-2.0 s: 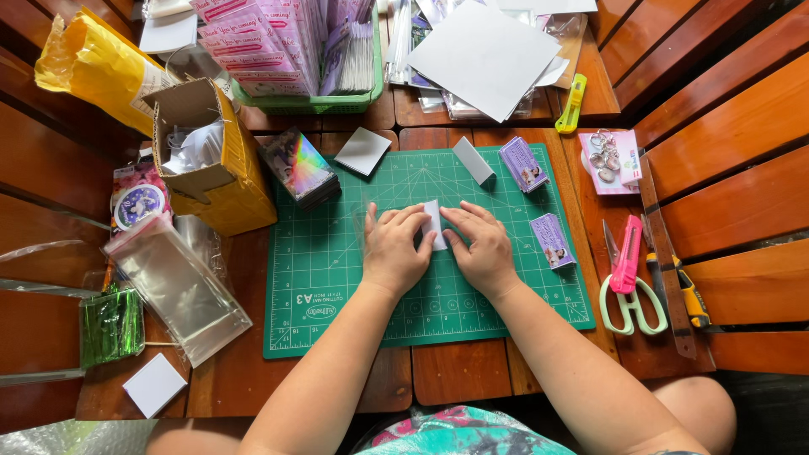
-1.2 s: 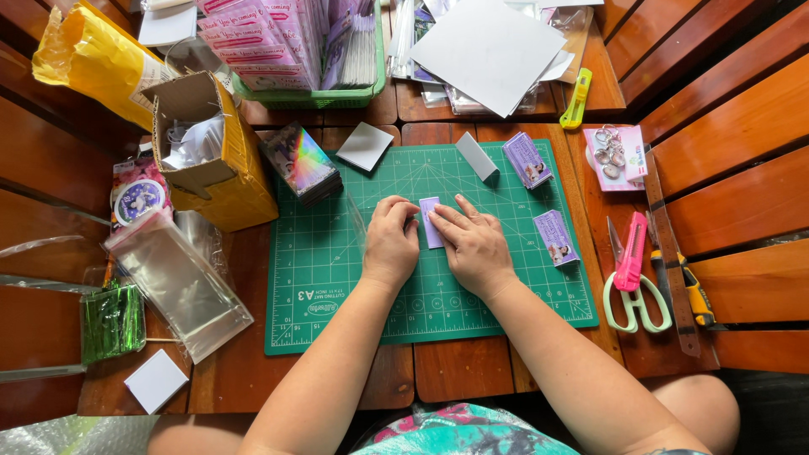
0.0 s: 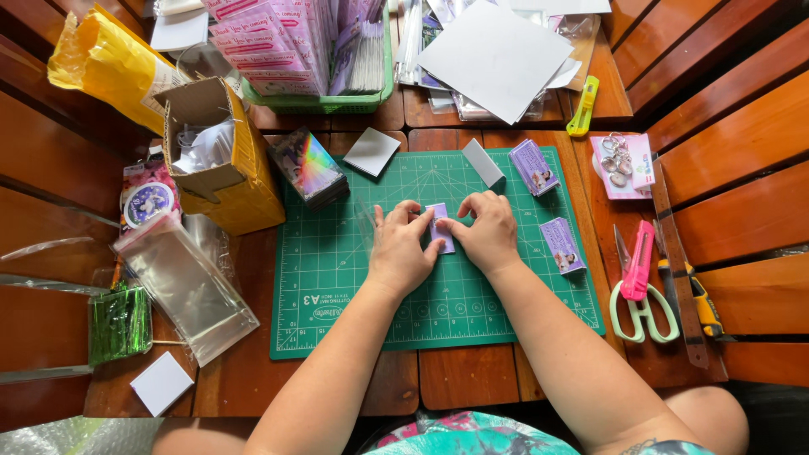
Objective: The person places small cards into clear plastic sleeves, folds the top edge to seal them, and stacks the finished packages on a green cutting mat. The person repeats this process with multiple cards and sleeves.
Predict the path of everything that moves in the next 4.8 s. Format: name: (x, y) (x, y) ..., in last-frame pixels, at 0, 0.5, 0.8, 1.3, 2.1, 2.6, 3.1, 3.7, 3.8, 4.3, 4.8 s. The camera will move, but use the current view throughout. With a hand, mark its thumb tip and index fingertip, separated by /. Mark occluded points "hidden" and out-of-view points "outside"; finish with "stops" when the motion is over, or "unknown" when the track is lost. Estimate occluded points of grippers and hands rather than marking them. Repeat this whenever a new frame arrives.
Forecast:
clear plastic sleeve: (367, 225) (364, 229) (357, 231) (353, 235) (358, 241) (359, 241) (358, 239) (351, 247) (349, 247) (383, 235) (416, 224)
left hand: (441, 244)/(432, 213) (442, 246)/(431, 208) (442, 247)/(433, 207) (444, 244)/(432, 208) (447, 209)/(424, 197) (447, 207)/(424, 197) (442, 193)/(425, 194) (440, 266)/(425, 232) (439, 266)/(422, 231) (387, 209)/(404, 213) (430, 221)/(426, 199)
right hand: (440, 222)/(464, 219) (439, 212)/(459, 208) (439, 202)/(458, 206) (453, 258)/(472, 236) (452, 262)/(451, 257) (450, 260)/(438, 240) (451, 262)/(441, 255) (443, 221)/(447, 198) (436, 216)/(442, 200) (443, 198)/(437, 198) (396, 315)/(392, 317)

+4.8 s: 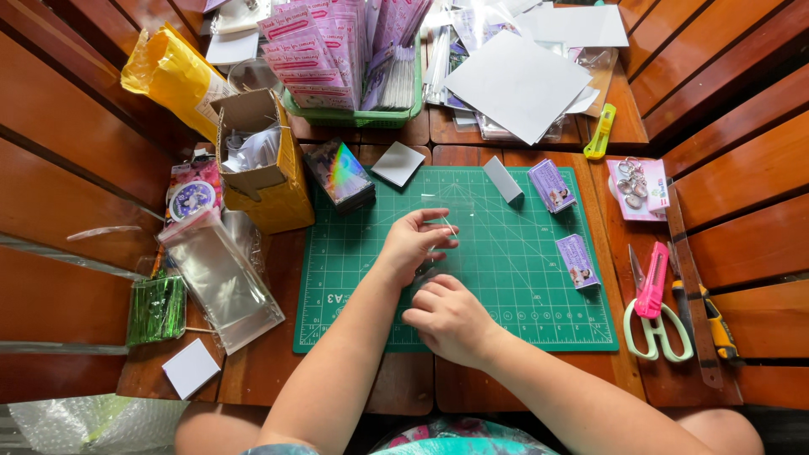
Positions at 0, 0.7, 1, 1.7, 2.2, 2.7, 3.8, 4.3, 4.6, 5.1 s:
purple folded header label: hidden (446, 311) (451, 318) (442, 320) (443, 319) (457, 317) (456, 325) (448, 317) stops
clear plastic sleeve: (437, 234) (447, 265) (450, 274) (460, 221) (460, 218) (444, 284) (456, 267) (453, 259) stops
holographic photo card with black back: (339, 171) (339, 171) (335, 168) (328, 163) (327, 163) hidden (515, 108) (569, 170) (523, 174) (488, 194)
right hand: (416, 318)/(412, 320) (373, 174)/(374, 157) (342, 195)/(369, 172) (328, 196)/(350, 177) (327, 196)/(346, 173) (344, 181)/(321, 138) (530, 105)/(523, 109) (562, 165)/(557, 186) (538, 188)/(547, 182) (502, 191)/(505, 169)

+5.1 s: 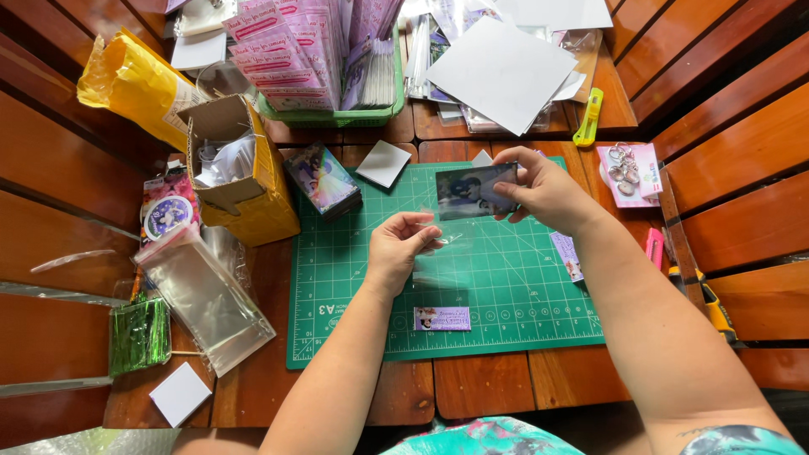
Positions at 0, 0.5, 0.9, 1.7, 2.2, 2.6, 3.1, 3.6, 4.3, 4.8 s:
purple folded header label: (441, 318) (443, 318) (442, 319) (438, 320) (442, 329) (452, 329) (442, 324) (438, 316) (439, 314) (436, 298)
clear plastic sleeve: (442, 263) (442, 263) (443, 264) (440, 268) (449, 272) (451, 267) (441, 260) (441, 255) (442, 257) (443, 242)
holographic photo card with black back: (477, 192) (472, 187) (467, 197) (473, 215) (457, 207) (450, 228) (441, 254) (442, 253) (443, 261) (443, 245)
left hand: (438, 228)/(432, 216) (441, 231)/(432, 216) (440, 230)/(432, 216) (443, 229)/(437, 223) (437, 223)/(431, 216) (433, 220)/(426, 221) (422, 209)/(416, 212) (426, 214)/(440, 225) (426, 213)/(443, 220) (439, 225)/(445, 215)
right hand: (492, 188)/(493, 165) (489, 183)/(488, 159) (487, 190)/(481, 168) (492, 208)/(462, 180) (463, 190)/(463, 164) (461, 199)/(453, 185) (452, 236)/(442, 216) (452, 226)/(445, 213) (449, 230)/(448, 223) (455, 217)/(456, 206)

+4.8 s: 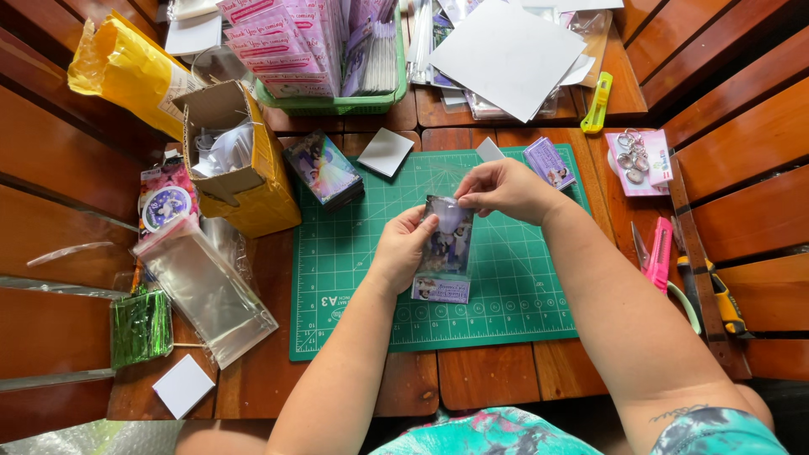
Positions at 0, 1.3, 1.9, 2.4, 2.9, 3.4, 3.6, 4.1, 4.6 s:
left hand: (443, 215)/(449, 204) (437, 211)/(443, 201) (434, 213)/(439, 203) (436, 212)/(440, 201) (437, 211)/(441, 199) (437, 211)/(441, 198) (437, 212)/(441, 200) (436, 212)/(442, 199) (431, 213)/(437, 188)
right hand: (459, 207)/(460, 195) (459, 211)/(462, 198) (456, 211)/(455, 198) (453, 210)/(452, 196) (457, 209)/(457, 197) (457, 208)/(458, 199) (457, 209)/(458, 198) (456, 208)/(456, 198) (480, 153)/(457, 140)

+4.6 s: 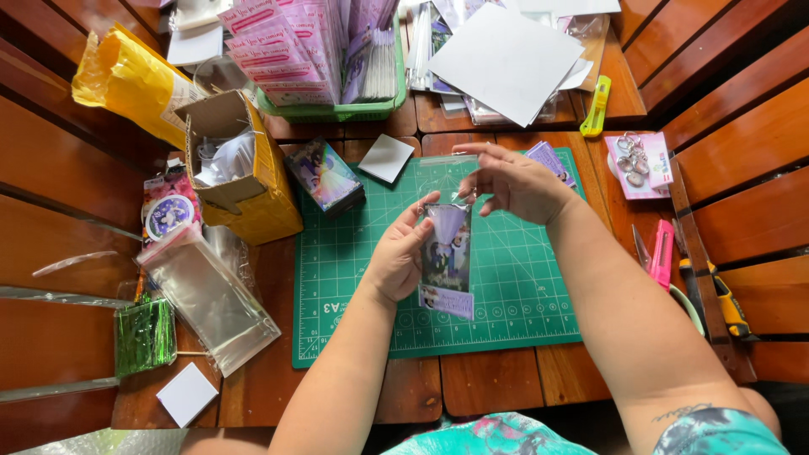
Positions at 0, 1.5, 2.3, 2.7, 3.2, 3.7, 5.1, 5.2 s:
purple folded header label: (446, 301) (451, 322) (452, 321) (453, 325) (452, 326) (451, 325) (457, 272) (446, 254)
clear plastic sleeve: (446, 236) (445, 262) (446, 262) (448, 264) (447, 264) (447, 264) (466, 215) (472, 207)
holographic photo card with black back: (446, 245) (445, 271) (446, 269) (448, 273) (447, 275) (446, 274) (464, 220) (469, 211)
left hand: (431, 219)/(437, 194) (418, 207)/(429, 199) (437, 220)/(436, 201) (437, 225)/(438, 203) (437, 227)/(437, 203) (434, 227)/(435, 203) (461, 268)/(457, 237) (450, 246)/(440, 224)
right hand: (479, 160)/(457, 146) (431, 203)/(429, 199) (431, 197)/(439, 201) (440, 179)/(450, 187) (495, 162)/(499, 163) (508, 142)/(499, 136) (486, 197)/(487, 182) (497, 195)/(499, 183)

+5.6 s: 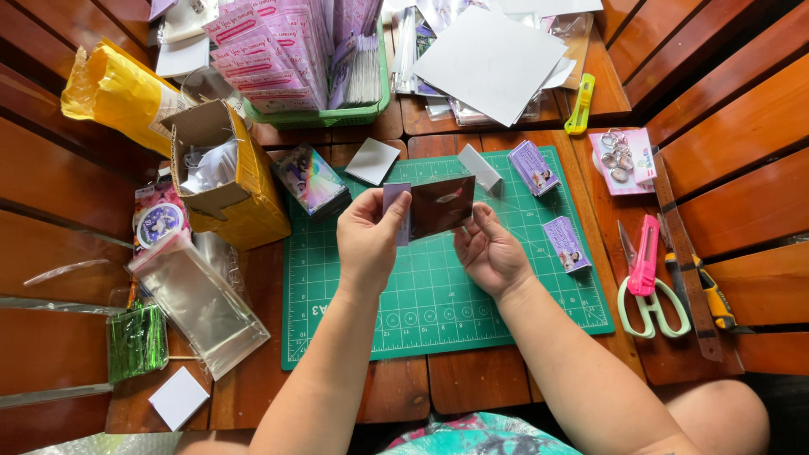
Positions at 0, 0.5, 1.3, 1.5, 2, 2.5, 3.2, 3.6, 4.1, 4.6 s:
purple folded header label: (397, 212) (394, 228) (408, 242) (410, 243) (433, 274) (443, 278) (436, 266) (434, 260) (439, 265) (440, 265)
clear plastic sleeve: (447, 206) (448, 207) (452, 212) (452, 214) (459, 222) (460, 224) (419, 209) (419, 205) (411, 214) (410, 216)
holographic photo card with black back: (441, 207) (441, 210) (447, 216) (448, 217) (457, 228) (459, 230) (420, 215) (421, 210) (415, 220) (413, 222)
left hand: (407, 194)/(405, 197) (408, 210)/(400, 205) (422, 246)/(405, 214) (425, 247)/(408, 211) (433, 262)/(427, 259) (437, 270)/(433, 269) (427, 241)/(417, 222) (422, 231)/(411, 210) (413, 223)/(402, 209) (411, 224)/(400, 209)
right hand: (478, 208)/(479, 209) (486, 200)/(485, 198) (488, 199)/(485, 189) (486, 200)/(483, 191) (483, 195)/(478, 189) (479, 193)/(471, 185) (445, 246)/(443, 232) (448, 247)/(451, 242) stops

